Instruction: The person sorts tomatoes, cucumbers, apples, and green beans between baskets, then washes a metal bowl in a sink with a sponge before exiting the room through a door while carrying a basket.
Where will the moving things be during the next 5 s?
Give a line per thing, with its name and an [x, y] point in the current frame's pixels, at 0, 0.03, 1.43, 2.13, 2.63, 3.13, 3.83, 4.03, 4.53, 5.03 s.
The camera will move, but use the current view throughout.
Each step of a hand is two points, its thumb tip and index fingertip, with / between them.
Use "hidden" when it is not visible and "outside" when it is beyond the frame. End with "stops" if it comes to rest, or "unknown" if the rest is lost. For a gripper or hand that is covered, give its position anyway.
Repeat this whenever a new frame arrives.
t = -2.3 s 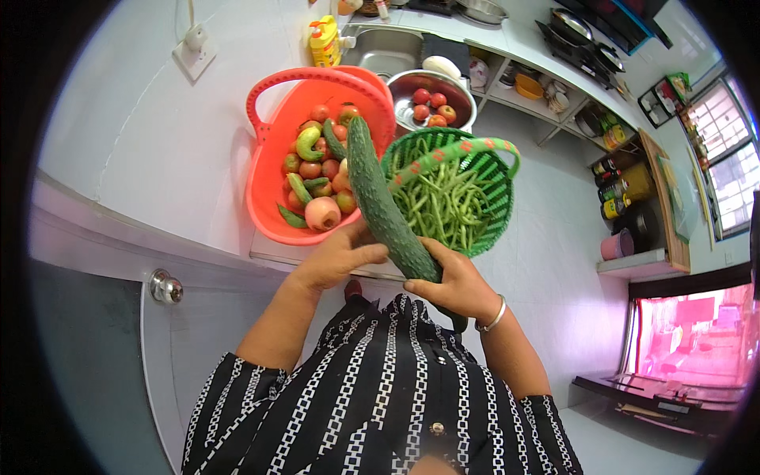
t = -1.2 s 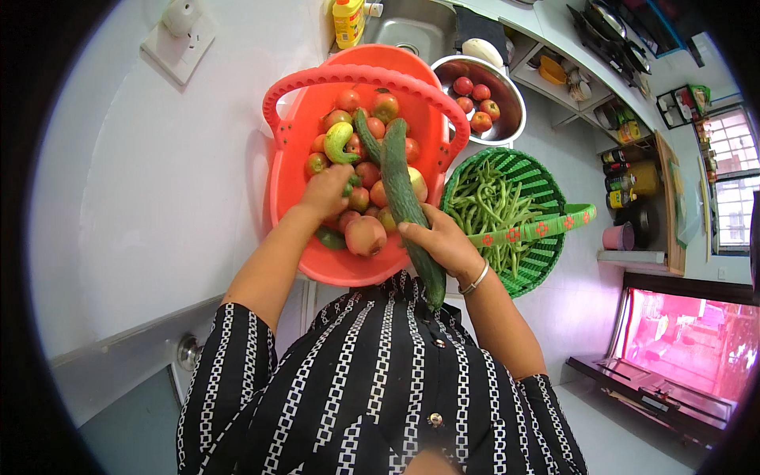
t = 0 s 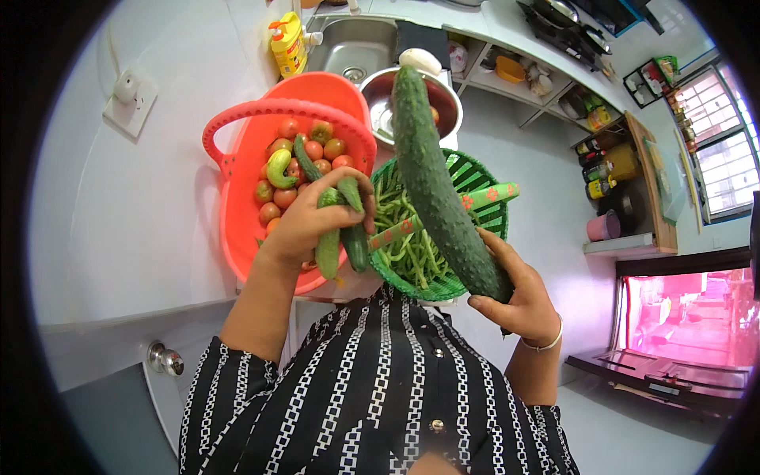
green woven basket: [437, 226] [436, 224] [420, 208] [413, 191] [434, 208] [430, 216] stops
long dark cucumber: [442, 202] [438, 200] [284, 246] stops
slim dark cucumber: [305, 159] [305, 159] [310, 176] [284, 190] stops
bunch of small cucumbers: [341, 228] [335, 227] [279, 144] hidden hidden hidden hidden hidden hidden hidden
pink-red tomato: hidden hidden hidden hidden [372, 190] [389, 234] stops
left hand: [358, 211]/[371, 187] [350, 211]/[363, 188] [302, 177]/[309, 169] [340, 134]/[331, 116] [370, 180]/[376, 165] [340, 195]/[349, 162] [338, 183]/[342, 162] [341, 182]/[349, 157] [344, 185]/[355, 179] [341, 181]/[351, 175]
right hand: [474, 299]/[480, 229] [472, 300]/[477, 232] [308, 242]/[303, 218] [316, 212]/[319, 186] [384, 266]/[378, 257] [373, 277]/[369, 264] [350, 275]/[348, 260] [356, 284]/[353, 269] [358, 284]/[355, 269] [350, 290]/[347, 275]

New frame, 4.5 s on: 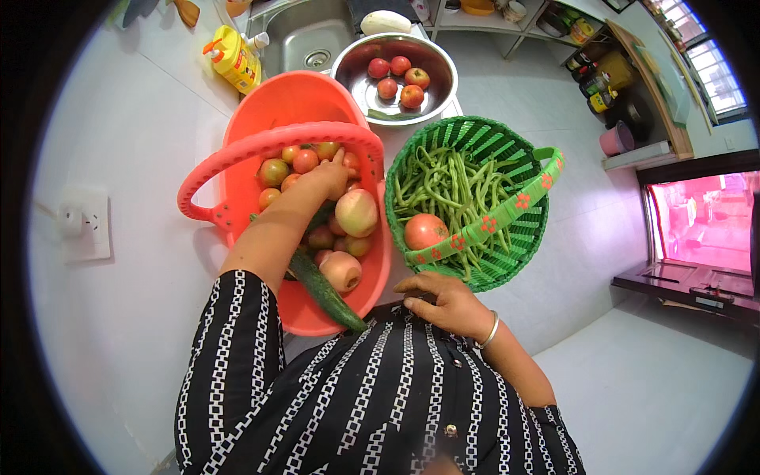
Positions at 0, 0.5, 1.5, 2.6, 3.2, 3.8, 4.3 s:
green woven basket: [467, 203] [466, 202] [473, 203] [478, 213] [460, 204] [472, 206] [502, 189]
orange-green tomato: hidden hidden [455, 202] hidden [458, 177] [415, 176] [415, 176]
red-orange tomato: hidden hidden hidden [425, 182] [473, 214] [448, 206] [448, 206]
left hand: [353, 188]/[362, 176] [347, 182]/[355, 170] [395, 201]/[390, 175] [433, 209]/[420, 165] [344, 182]/[342, 169] [379, 224]/[376, 202] [615, 215]/[613, 200]
right hand: [411, 305]/[401, 289] [404, 312]/[396, 297] [453, 252]/[446, 231] [471, 175]/[438, 170] [487, 169]/[449, 159] [512, 176]/[493, 168] [547, 115]/[527, 112]

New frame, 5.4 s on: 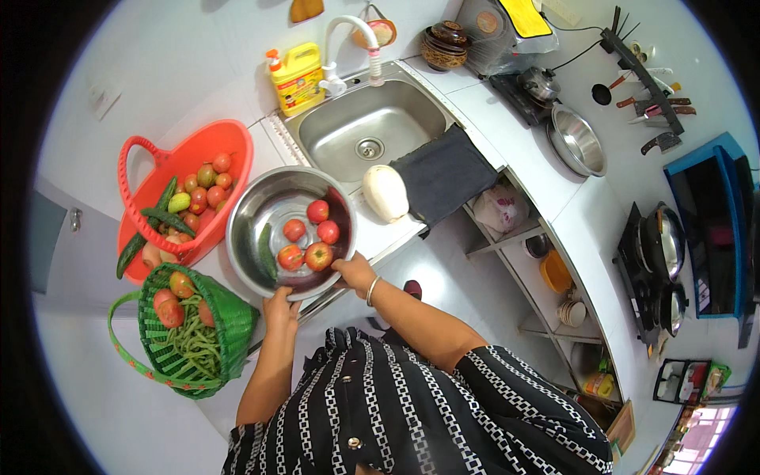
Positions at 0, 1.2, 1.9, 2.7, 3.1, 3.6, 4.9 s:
red plastic basket: [188, 197] [178, 202] [231, 204] stops
steel bowl with small red fruit: [291, 233] [452, 156] [454, 147] stops
small red tomato: hidden hidden hidden [290, 239] [268, 228] [216, 368] [216, 368]
large green-red tomato: hidden hidden [270, 191] [282, 206] [267, 205] [182, 323] [188, 328]
left hand: [288, 289]/[282, 281] [246, 185]/[235, 180] [293, 278]/[293, 267] [282, 223]/[273, 236] [249, 216]/[246, 228] [197, 308]/[177, 302] [141, 383]/[121, 389]
right hand: [330, 263]/[330, 252] [500, 169]/[507, 161] [281, 180]/[275, 166] [287, 220]/[292, 196] [268, 214]/[275, 210] [213, 245]/[208, 233] [154, 314]/[159, 309]

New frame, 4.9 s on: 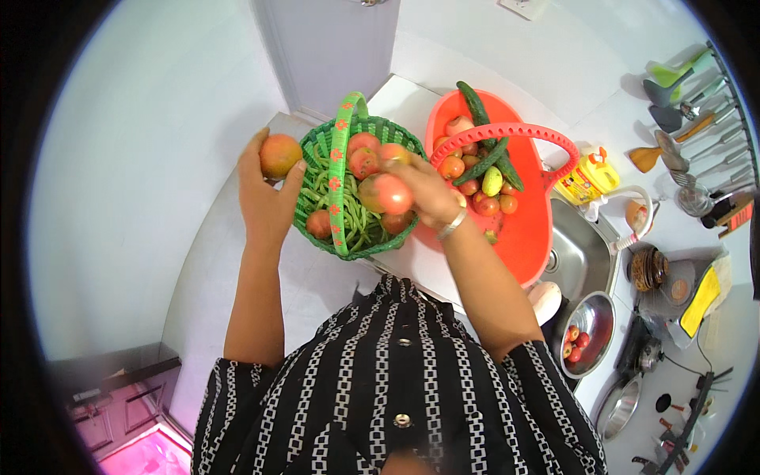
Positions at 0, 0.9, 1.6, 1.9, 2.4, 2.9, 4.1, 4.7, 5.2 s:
long dark cucumber: [487, 134] [487, 134] [487, 134] [487, 134] [487, 134] [487, 134] [487, 134] [487, 134] [485, 160]
yellow-red apple: [451, 204] [451, 204] [451, 204] [451, 204] hidden hidden [469, 224] [272, 148] [329, 148]
orange-red tomato: [280, 156] [328, 178] [328, 178] [328, 178] [328, 178] hidden hidden hidden hidden
red tomato: [391, 194] [325, 246] hidden hidden hidden hidden hidden hidden hidden
red tomato: hidden hidden hidden [473, 244] [425, 215] [343, 180] hidden hidden hidden
pair of ripening tomatoes: hidden hidden [496, 209] [497, 230] [478, 202] hidden hidden hidden hidden
pair of orange tomatoes: hidden hidden hidden hidden hidden hidden [475, 198] [406, 195] hidden
left hand: [305, 166]/[275, 134] [486, 209]/[460, 197] [475, 250]/[473, 228] [472, 252]/[469, 236] [436, 240]/[416, 188] [298, 179]/[295, 160] [470, 236]/[472, 207] [282, 164]/[251, 130] [295, 147]/[299, 139]
right hand: [391, 162]/[386, 159] [494, 199]/[507, 192] [486, 209]/[504, 203] [491, 220]/[504, 216] [477, 189]/[462, 178] [420, 187]/[424, 178] [477, 177]/[475, 175] [411, 178]/[399, 174] [480, 182]/[481, 179]

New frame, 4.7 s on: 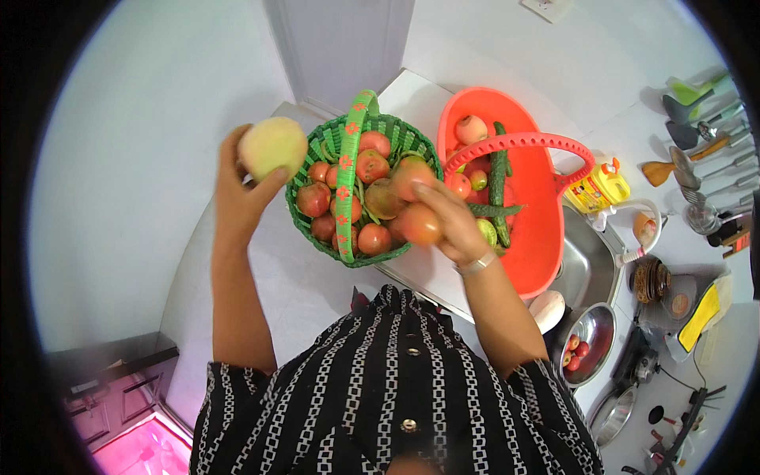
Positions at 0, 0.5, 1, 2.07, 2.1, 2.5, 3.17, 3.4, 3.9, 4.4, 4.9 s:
long dark cucumber: [499, 184] [495, 163] [492, 186] [492, 186] [492, 186] [492, 186] [492, 186] [492, 186] [492, 186] [492, 186] [477, 147]
yellow-red apple: [273, 148] [332, 144] stops
orange tomato: hidden hidden hidden [463, 182] [463, 182] [463, 182] [486, 198] [495, 205] [281, 153] hidden hidden
yellow-red tomato: hidden hidden hidden hidden hidden hidden hidden hidden [410, 155] [390, 160] hidden
left hand: [284, 167]/[250, 128] [298, 150]/[302, 141] [463, 186]/[458, 171] [382, 192]/[387, 174] [383, 190]/[386, 174] [449, 211]/[450, 204] [472, 207]/[475, 197] [486, 217]/[496, 198] [298, 169]/[280, 127] [366, 220]/[386, 198] [395, 149]/[402, 136]
right hand: [422, 186]/[408, 179] [490, 187]/[490, 183] [453, 190]/[453, 178] [423, 177]/[424, 155] [431, 178]/[433, 159] [446, 228]/[447, 225] [494, 181]/[490, 168] [502, 190]/[504, 177] [409, 173]/[417, 143] [379, 171]/[383, 140] [482, 160]/[490, 146]

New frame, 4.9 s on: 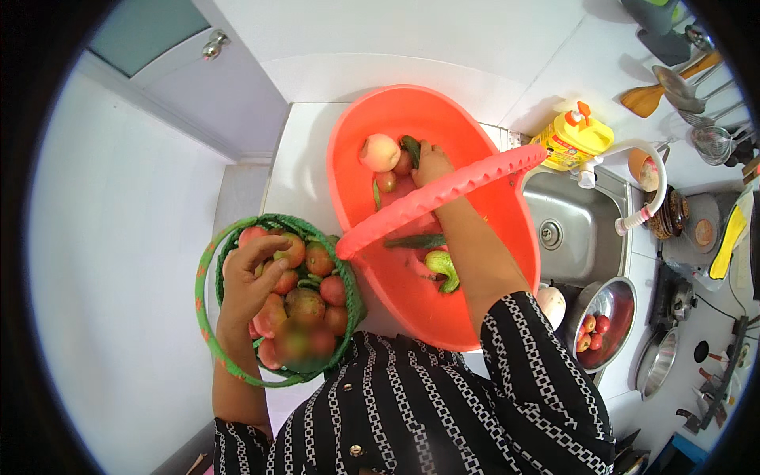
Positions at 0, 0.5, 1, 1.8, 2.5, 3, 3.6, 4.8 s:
long dark cucumber: [412, 150] [453, 201] stops
yellow-red apple: [239, 266] [239, 266] [239, 266] [239, 266] [249, 266] [204, 251] [499, 362] [512, 316]
pale pink apple: [380, 152] [380, 152] [380, 152] [380, 152] [380, 152] [380, 152] [380, 152] [476, 358]
left hand: [283, 263]/[284, 242] [349, 219]/[357, 201] [354, 177]/[359, 166] [320, 172]/[330, 167] [253, 281]/[241, 254] [217, 269]/[199, 235] [460, 349]/[479, 319] [466, 368]/[481, 338]
right hand: [419, 169]/[424, 146] [397, 175]/[401, 170] [383, 183]/[406, 146] [375, 218]/[383, 191] [306, 320]/[289, 287] [367, 326]/[370, 318] [501, 371]/[508, 343] [507, 344]/[503, 335]

